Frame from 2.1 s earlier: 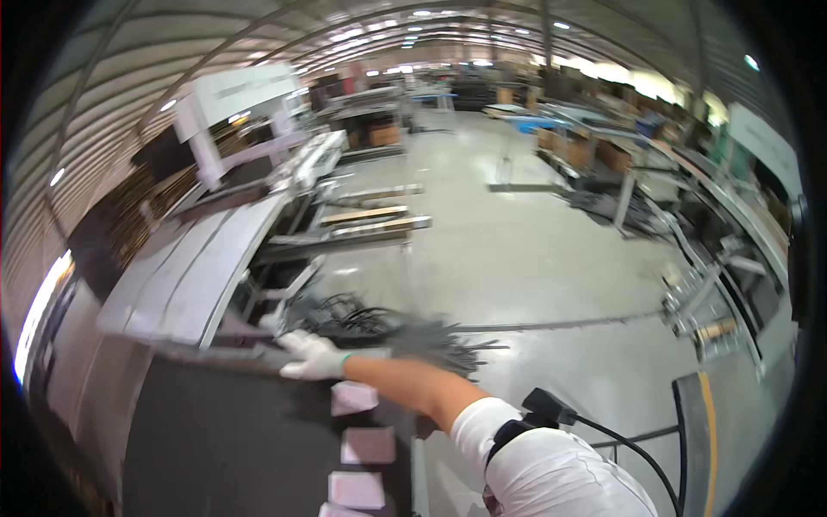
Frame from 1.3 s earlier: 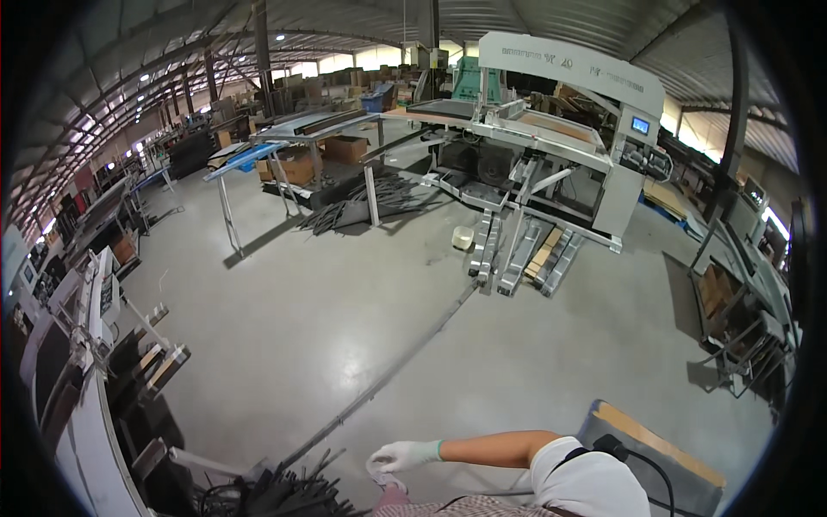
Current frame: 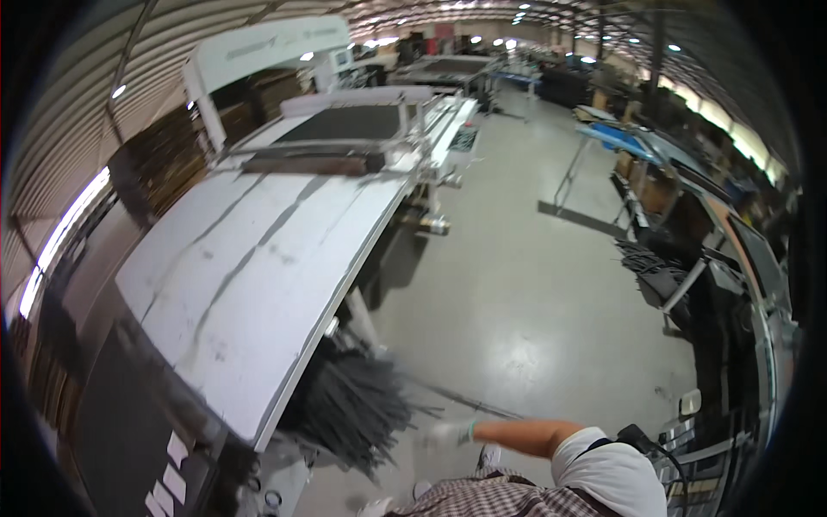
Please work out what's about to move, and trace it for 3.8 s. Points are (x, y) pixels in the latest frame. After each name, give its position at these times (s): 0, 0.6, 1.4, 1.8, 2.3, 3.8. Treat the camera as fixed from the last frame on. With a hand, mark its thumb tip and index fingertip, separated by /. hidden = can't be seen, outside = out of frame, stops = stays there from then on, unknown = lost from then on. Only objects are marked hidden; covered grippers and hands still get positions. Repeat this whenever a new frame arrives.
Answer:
left hand: (409, 506)/(403, 495) (464, 421)/(466, 412) (575, 316)/(576, 316) (588, 342)/(589, 345) (630, 453)/(625, 454) unknown
right hand: (430, 452)/(420, 444) (547, 427)/(548, 428) (566, 424)/(560, 429) (534, 448)/(525, 453) outside unknown

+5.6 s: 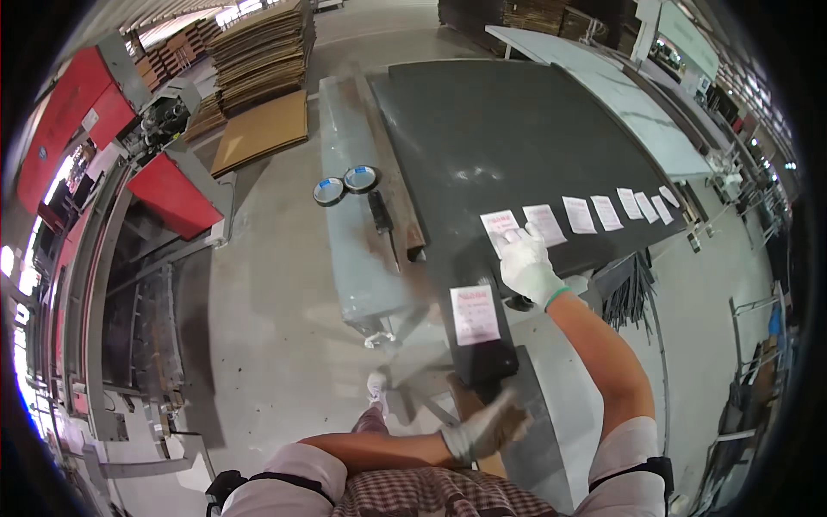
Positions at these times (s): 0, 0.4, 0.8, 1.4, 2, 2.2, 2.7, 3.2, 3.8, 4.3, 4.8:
black tape roll with blue core: (360, 178) (369, 187) (368, 236) (545, 306) (453, 337) (418, 346) (488, 353) (550, 356) (546, 313) hidden hidden
bundle of long black foam strips: (455, 258) (455, 258) (455, 258) (455, 258) (446, 246) (455, 248) (458, 258) (471, 325) (471, 331) (461, 303) (468, 285)
white paper label with red print: (474, 314) (474, 314) (474, 314) (474, 314) (467, 300) (474, 302) (476, 310) (506, 444) (508, 453) (511, 456) (512, 445)
left hand: (499, 380)/(515, 385) (423, 362)/(445, 358) (341, 258)/(337, 229) (425, 345)/(425, 348) (450, 358)/(459, 363) (423, 353)/(434, 344) (488, 357)/(486, 308) (461, 393)/(451, 393) (430, 359)/(430, 361) (439, 361)/(450, 358) (492, 345)/(486, 312)
right hand: (494, 254)/(488, 238) (406, 186)/(407, 184) (399, 259)/(396, 248) (534, 323)/(528, 315) (461, 356)/(475, 339) (457, 361)/(470, 340) (512, 329)/(512, 330) (531, 386)/(529, 388) (527, 335)/(519, 321) (458, 363)/(474, 342) (507, 327)/(502, 314)

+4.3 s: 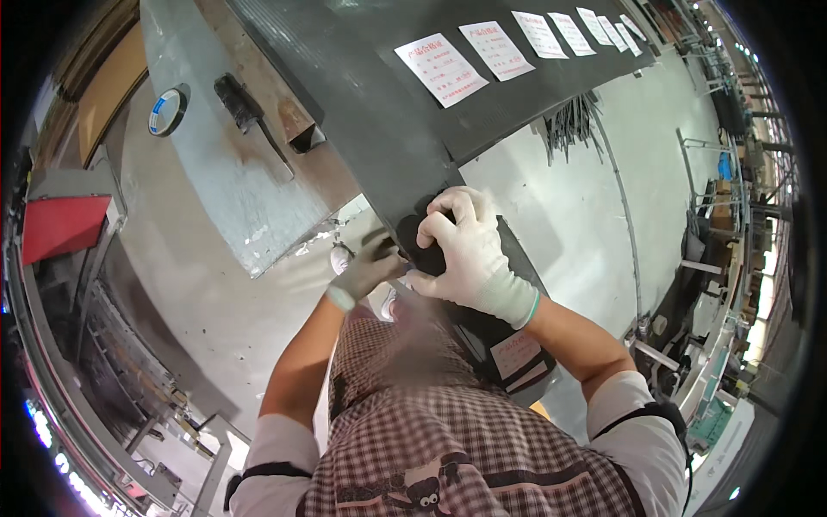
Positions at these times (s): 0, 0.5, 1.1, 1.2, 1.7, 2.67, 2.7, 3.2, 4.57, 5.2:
black tape roll with blue core: hidden hidden (521, 195) (515, 205) (525, 150) (538, 152) (529, 160) (491, 188) (502, 190) (548, 171)
bundle of long black foam strips: (401, 187) (403, 157) (435, 218) (440, 216) (447, 214) (465, 207) (462, 207) (457, 240) (501, 298) (503, 285)
white paper label with red print: (519, 359) (518, 349) (561, 410) (562, 411) (576, 400) (577, 393) (576, 391) (581, 403) hidden hidden
left hand: (392, 257)/(403, 242) (460, 231)/(443, 191) (436, 268)/(424, 275) (428, 250)/(411, 256) (388, 231)/(391, 243) (475, 214)/(455, 176) (472, 216)/(451, 175) (427, 213)/(414, 198) (413, 213)/(404, 203) (421, 254)/(369, 215)
right hand: (422, 269)/(436, 238) (483, 214)/(468, 190) (515, 232)/(513, 234) (512, 226)/(508, 226) (505, 177)/(489, 163) (492, 185)/(482, 177) (497, 181)/(490, 177) (477, 210)/(493, 199) (464, 218)/(488, 196) (534, 193)/(518, 155)

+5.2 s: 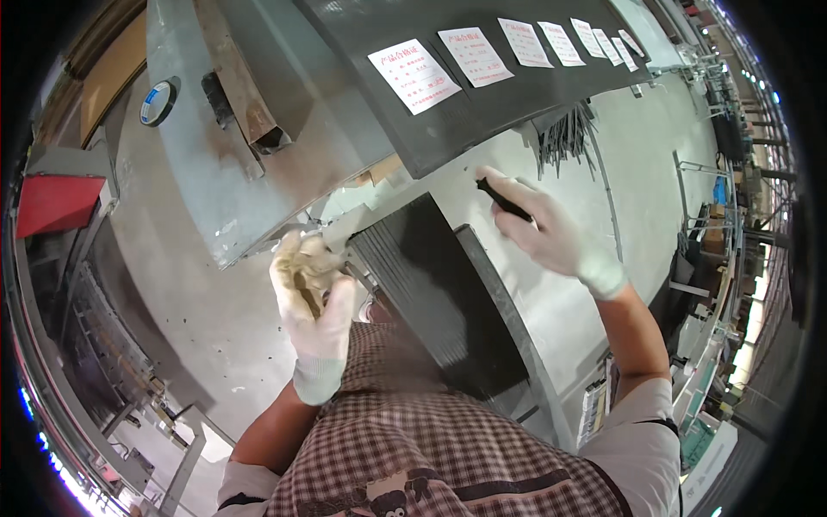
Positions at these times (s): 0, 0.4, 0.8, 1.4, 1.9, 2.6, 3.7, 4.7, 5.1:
black tape roll with blue core: (507, 200) (507, 193) (454, 227) (378, 276) (459, 206) (515, 244) (461, 229) (546, 286) (477, 67)
bundle of long black foam strips: (452, 317) (452, 317) (457, 317) (455, 357) (470, 329) (466, 328) (320, 145) (324, 4) (324, 4)
bundle of long black foam strips: (364, 28) (364, 28) (364, 28) (364, 28) (364, 28) (364, 28) (364, 28) (364, 28) outside
long rusty square metal tube: (233, 67) (233, 67) (233, 67) (233, 67) (233, 67) (267, 25) (296, 19) stops
left hand: (366, 279)/(321, 236) (350, 308)/(352, 303) (382, 264)/(395, 242) (379, 287)/(386, 268) (441, 260)/(414, 186) (339, 86)/(273, 67) (330, 191)/(291, 149) (434, 164)/(429, 155) (408, 142)/(421, 148)
right hand: (487, 224)/(476, 181) (497, 225)/(475, 210) (446, 234)/(432, 216) (396, 303)/(402, 243) (451, 208)/(456, 210) (505, 250)/(499, 243) (432, 260)/(442, 205) (529, 308)/(536, 285) (458, 103)/(448, 81)

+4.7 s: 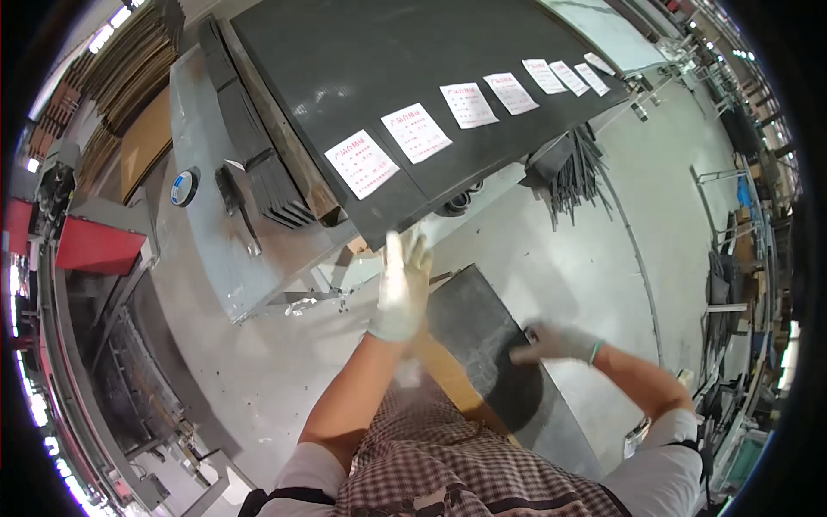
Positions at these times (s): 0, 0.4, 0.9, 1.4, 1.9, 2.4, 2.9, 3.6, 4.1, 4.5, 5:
black tape roll with blue core: (534, 336) (423, 138) (453, 262) (460, 239) (399, 289) (469, 233) (509, 253) (453, 276) (402, 297) (471, 234) (494, 253)
bundle of long black foam strips: (305, 101) (307, 104) (381, 153) (361, 174) (355, 173) (375, 172) (418, 254) (420, 257) (389, 228) (400, 220) (437, 288)
white paper label with red print: (362, 164) (361, 171) (429, 235) (426, 253) (400, 228) (424, 240) (527, 413) (528, 419) (520, 403) (527, 408) (563, 470)
left hand: (390, 234)/(402, 225) (375, 217)/(392, 220) (433, 317)/(415, 299) (404, 282)/(408, 269) (402, 296)/(406, 288) (439, 274)/(413, 247) (419, 312)/(408, 318) (398, 300)/(427, 282) (407, 310)/(406, 300) (449, 284)/(424, 245) (420, 297)/(405, 309)
right hand: (513, 359)/(527, 337) (410, 176)/(398, 158) (457, 311)/(404, 297) (443, 253)/(434, 250) (415, 287)/(413, 253) (465, 236)/(467, 239) (492, 285)/(481, 272) (461, 252)/(451, 247) (415, 305)/(417, 270) (469, 241)/(469, 238) (491, 260)/(480, 259)

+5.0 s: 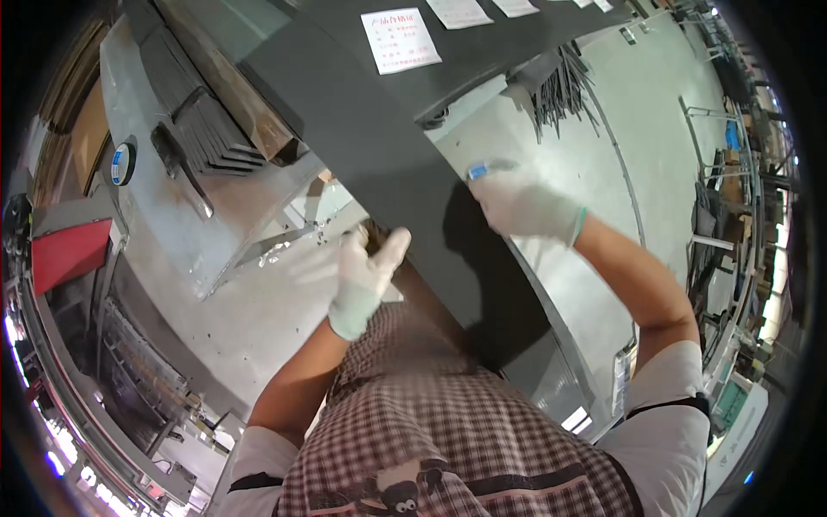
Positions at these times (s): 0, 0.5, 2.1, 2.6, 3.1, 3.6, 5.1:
black tape roll with blue core: (491, 174) (501, 123) (459, 164) (463, 169) (454, 219) (452, 166) (465, 173)
bundle of long black foam strips: (426, 220) (419, 219) (470, 260) (464, 284) (459, 309) (453, 272) (472, 285)
left hand: (407, 232)/(391, 248) (357, 246)/(363, 253) (399, 237)/(381, 221) (405, 251)/(375, 227) (409, 294)/(398, 287) (389, 257)/(399, 204) (392, 235)/(354, 212)
right hand: (488, 183)/(474, 182) (486, 137)/(477, 133) (440, 202)/(472, 185) (421, 233)/(449, 182) (475, 263)/(426, 240) (447, 191)/(431, 173) (453, 189)/(445, 183)

